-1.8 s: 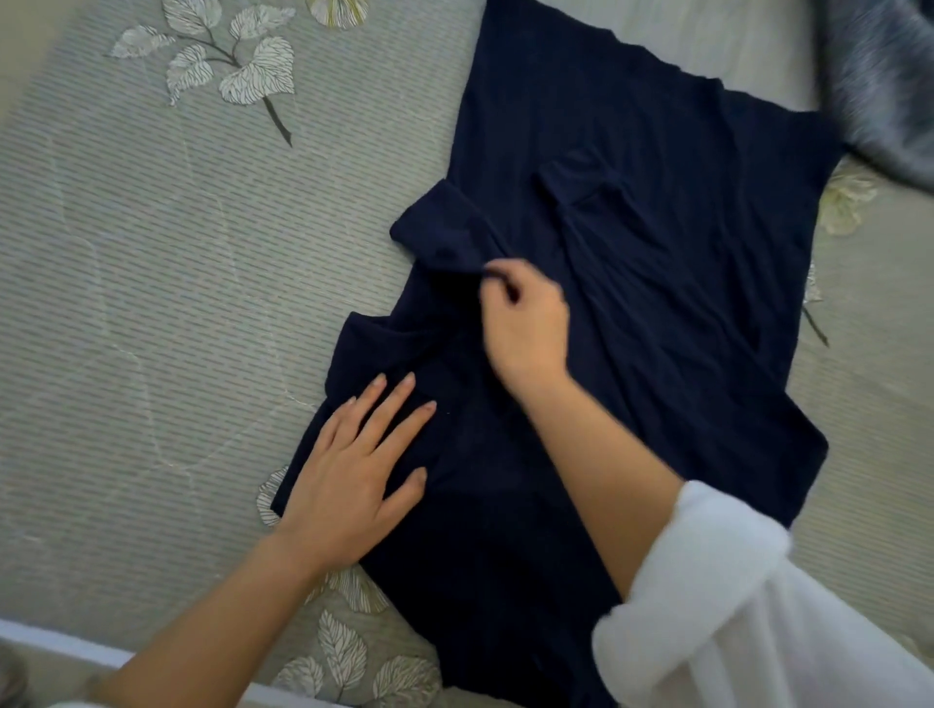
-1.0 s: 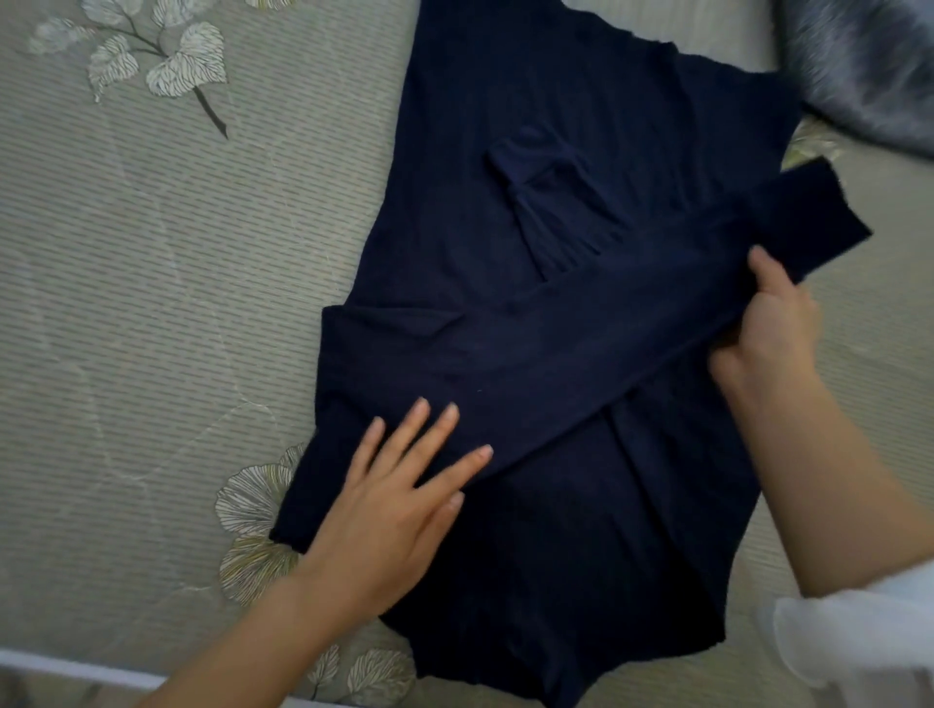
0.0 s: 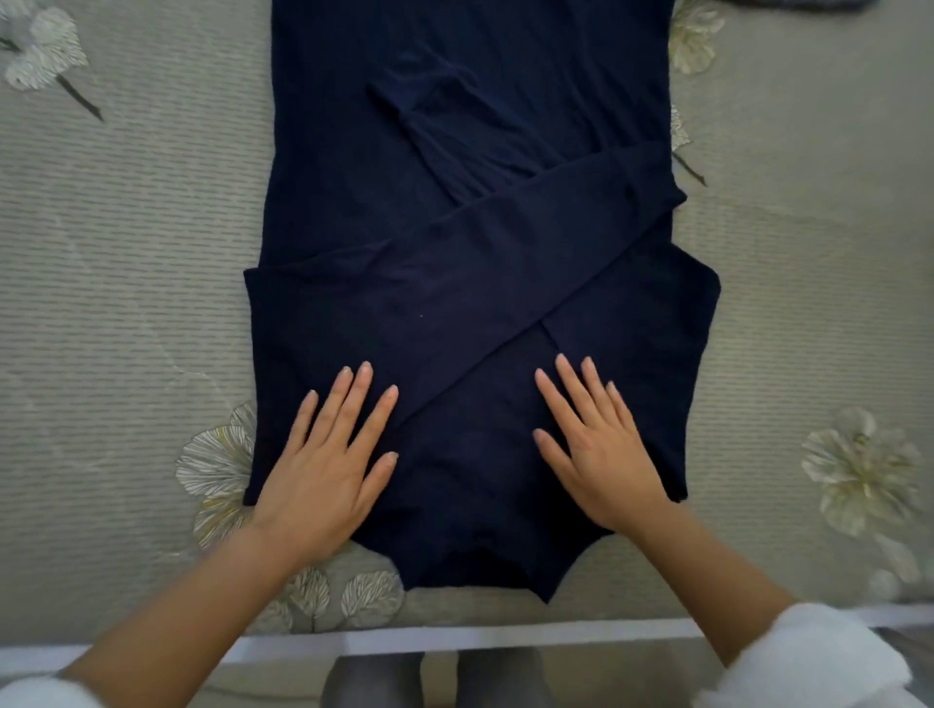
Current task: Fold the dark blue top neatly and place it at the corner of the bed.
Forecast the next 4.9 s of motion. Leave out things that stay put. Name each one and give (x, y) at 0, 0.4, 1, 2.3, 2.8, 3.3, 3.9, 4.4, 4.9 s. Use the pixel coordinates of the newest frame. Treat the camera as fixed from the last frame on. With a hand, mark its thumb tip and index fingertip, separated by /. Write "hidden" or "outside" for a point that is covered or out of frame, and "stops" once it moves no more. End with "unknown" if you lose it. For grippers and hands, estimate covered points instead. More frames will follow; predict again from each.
dark blue top: (474, 270) (481, 286) (512, 300) (477, 355) (456, 337) (462, 321) (470, 322) (476, 316) (468, 320)
left hand: (393, 451)/(385, 390) (397, 568)/(427, 472) (439, 473)/(406, 523) (358, 219)/(368, 226) (347, 181)/(342, 174) (384, 245)/(366, 196) (483, 362)/(441, 313) (613, 424)/(585, 373) (615, 423)/(584, 373)
right hand: (537, 430)/(544, 366) (592, 565)/(573, 495) (640, 468)/(613, 467) (611, 229)/(604, 245) (567, 190)/(573, 196) (542, 254)/(556, 205) (645, 339)/(638, 293) (661, 240)/(663, 265) (687, 353)/(705, 382)

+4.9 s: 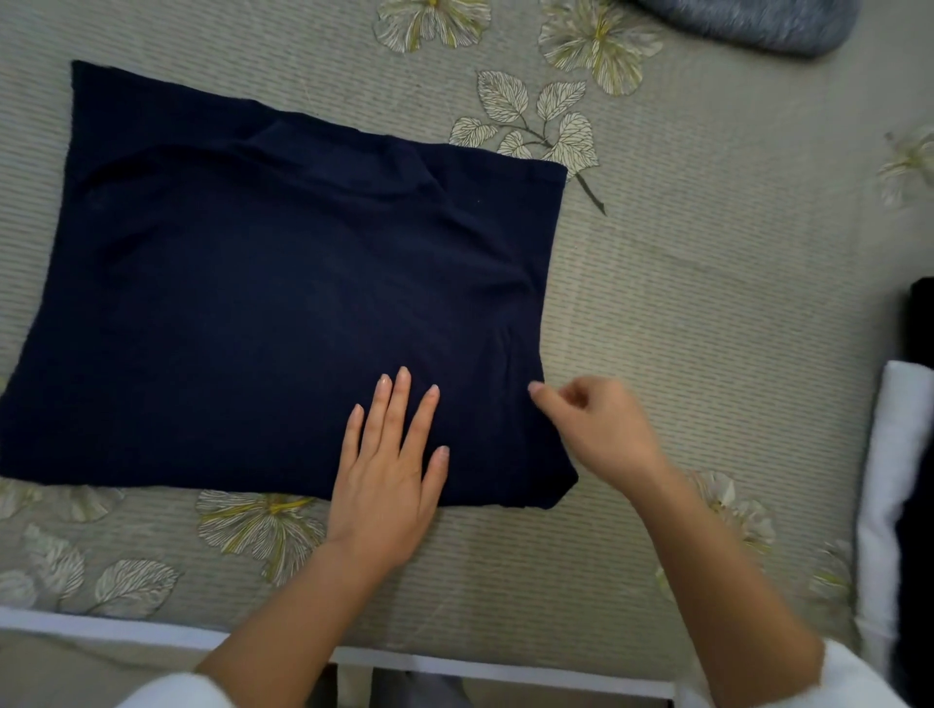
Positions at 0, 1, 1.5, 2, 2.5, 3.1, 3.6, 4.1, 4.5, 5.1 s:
dark blue top: (292, 307) (286, 300) (284, 301) (274, 299) (98, 300) (135, 301) (107, 350) (91, 402) (138, 401) (63, 439)
left hand: (439, 443)/(425, 385) (436, 443)/(427, 387) (523, 468)/(503, 414) (495, 435)/(496, 404) (20, 419)/(53, 374) (43, 399)/(22, 375) outside outside (10, 431)/outside outside
right hand: (528, 383)/(548, 417) (513, 448)/(504, 438) (575, 320)/(565, 322) (472, 266)/(493, 235) (145, 110)/(154, 79) (132, 227)/(145, 165) (290, 339)/(310, 340) (121, 365)/(135, 296) (261, 321)/(279, 263) (242, 356)/(257, 334)

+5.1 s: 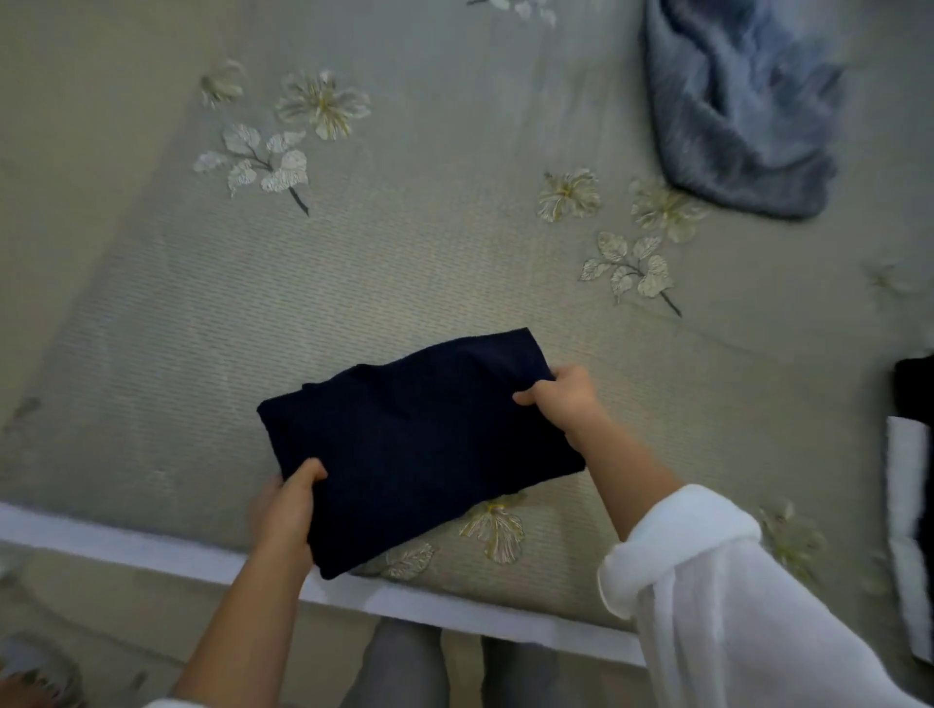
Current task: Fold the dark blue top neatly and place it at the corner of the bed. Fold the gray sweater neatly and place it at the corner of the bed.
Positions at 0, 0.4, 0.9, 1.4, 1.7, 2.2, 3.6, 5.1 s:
dark blue top: (420, 445) (609, 466) outside outside outside outside hidden outside
gray hooded sweater: (741, 102) (741, 102) (741, 102) (741, 102) (741, 102) (741, 102) (741, 102) (648, 355)
left hand: (329, 469)/(323, 464) (498, 426)/(498, 406) outside outside outside outside (616, 260)/(609, 231) (691, 415)/(681, 401)
right hand: (517, 400)/(520, 388) (787, 503)/(805, 481) outside outside outside outside (698, 232)/(719, 205) (702, 538)/(708, 542)

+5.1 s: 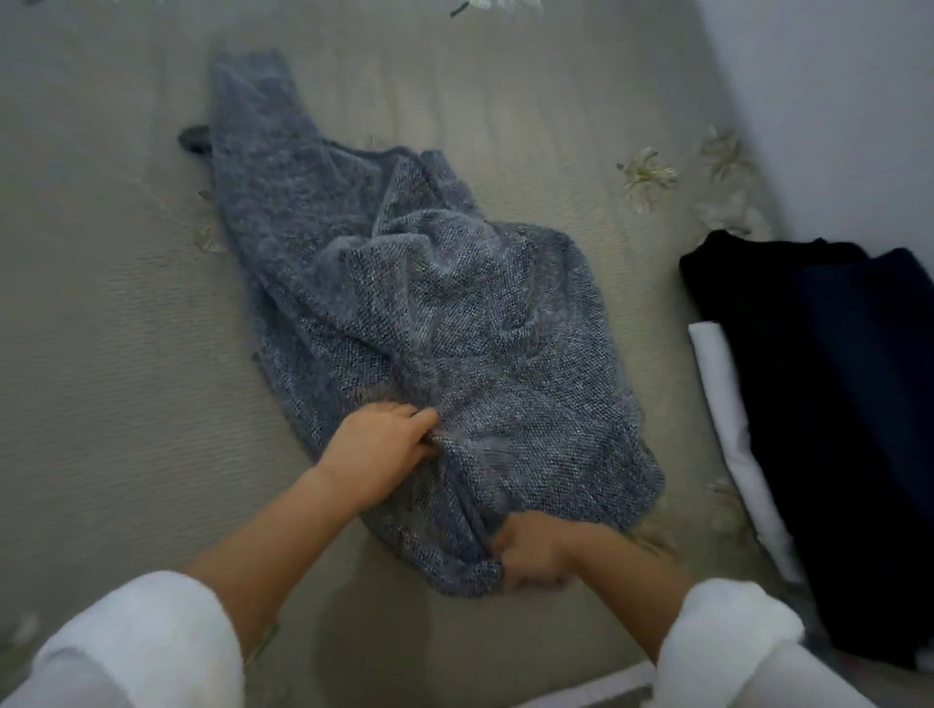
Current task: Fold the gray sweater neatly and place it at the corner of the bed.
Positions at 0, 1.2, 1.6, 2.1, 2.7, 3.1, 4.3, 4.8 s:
gray hooded sweater: (438, 350) (407, 428) (369, 482) (389, 456) (379, 339) (348, 250) (355, 342) (379, 420)
left hand: (440, 439)/(427, 425) (347, 435)/(352, 409) (153, 698)/(180, 658) outside unknown
right hand: (505, 581)/(511, 583) (539, 630)/(518, 543) (564, 668)/(518, 645) (649, 535)/(643, 515) unknown

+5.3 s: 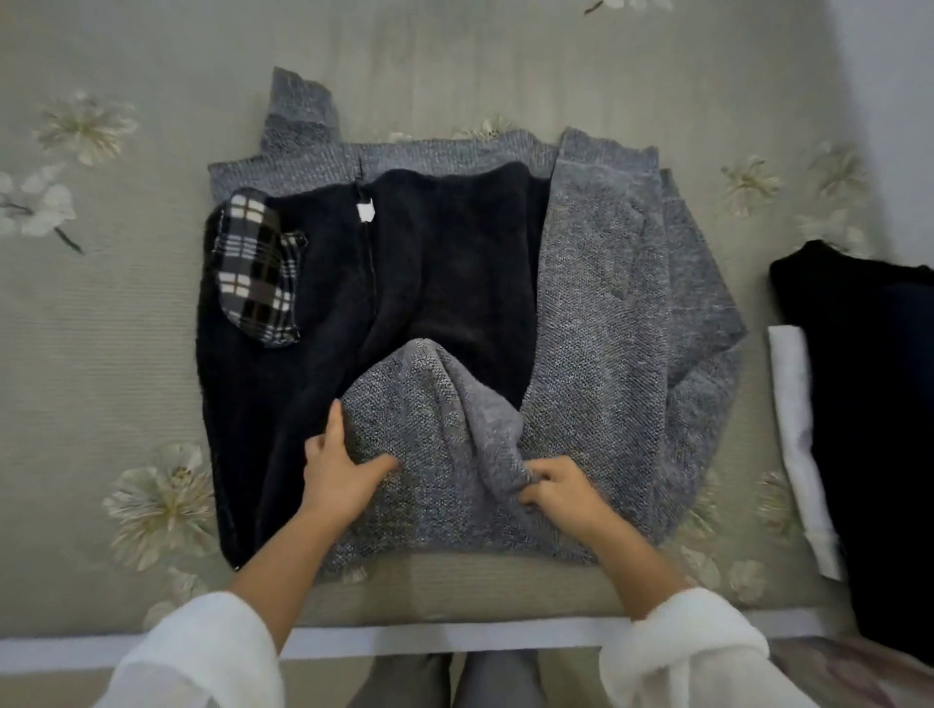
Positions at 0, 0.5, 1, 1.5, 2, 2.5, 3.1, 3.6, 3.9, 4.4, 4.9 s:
gray hooded sweater: (460, 358) (461, 383) (462, 390) (461, 380) (476, 342) (466, 312) (475, 287) (460, 246) (456, 258) (458, 258) (470, 316)
left hand: (396, 453)/(332, 397) (392, 631)/(385, 634) (356, 570)/(382, 544) (277, 467)/(261, 471) (463, 447)/(487, 390) (284, 332)/(286, 317) (361, 202)/(348, 205) (325, 101)/(305, 100) (423, 211)/(414, 180) (435, 248)/(428, 223) (433, 282)/(425, 263)
right hand: (526, 499)/(517, 504) (567, 555)/(596, 575) (550, 529)/(562, 520) (443, 471)/(452, 412) (518, 360)/(509, 366) (381, 256)/(428, 229) (485, 225)/(497, 227) (477, 127)/(476, 130) (497, 177)/(510, 164) (491, 148)/(497, 153) (516, 379)/(523, 347)

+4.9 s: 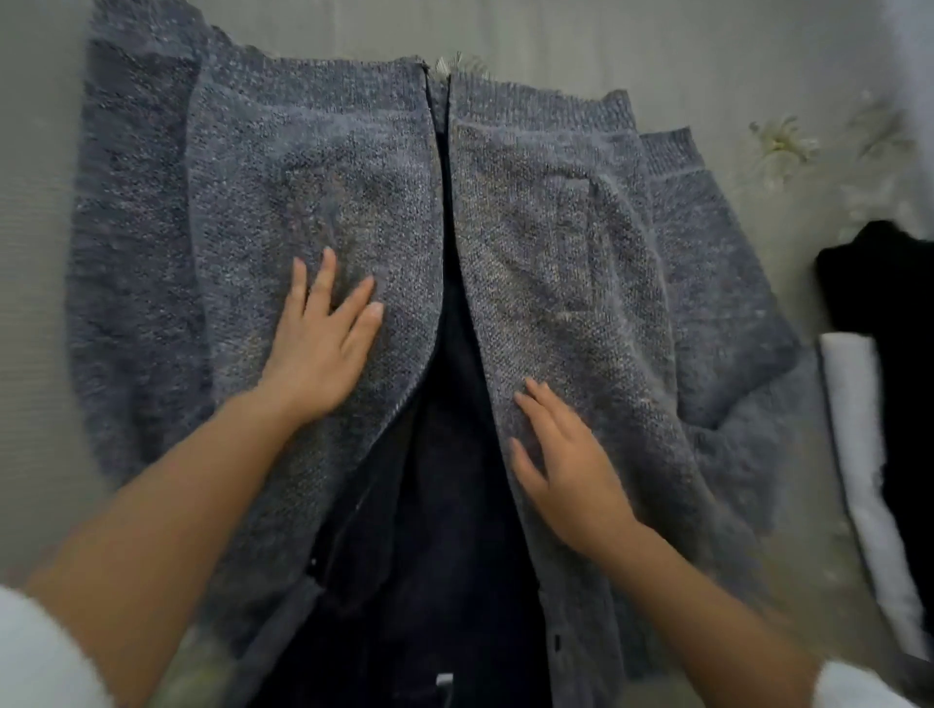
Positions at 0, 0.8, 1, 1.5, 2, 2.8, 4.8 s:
gray hooded sweater: (438, 350) (462, 449) (462, 452) (483, 510) (491, 566) (460, 390) (554, 421)
left hand: (379, 304)/(366, 272) outside/(435, 654) (255, 669)/(235, 667) outside outside (533, 525)/(528, 439) (765, 518)/(731, 472)
right hand: (510, 440)/(516, 389) (523, 690)/(506, 689) (634, 678)/(635, 694) outside outside (629, 497)/(624, 489) outside

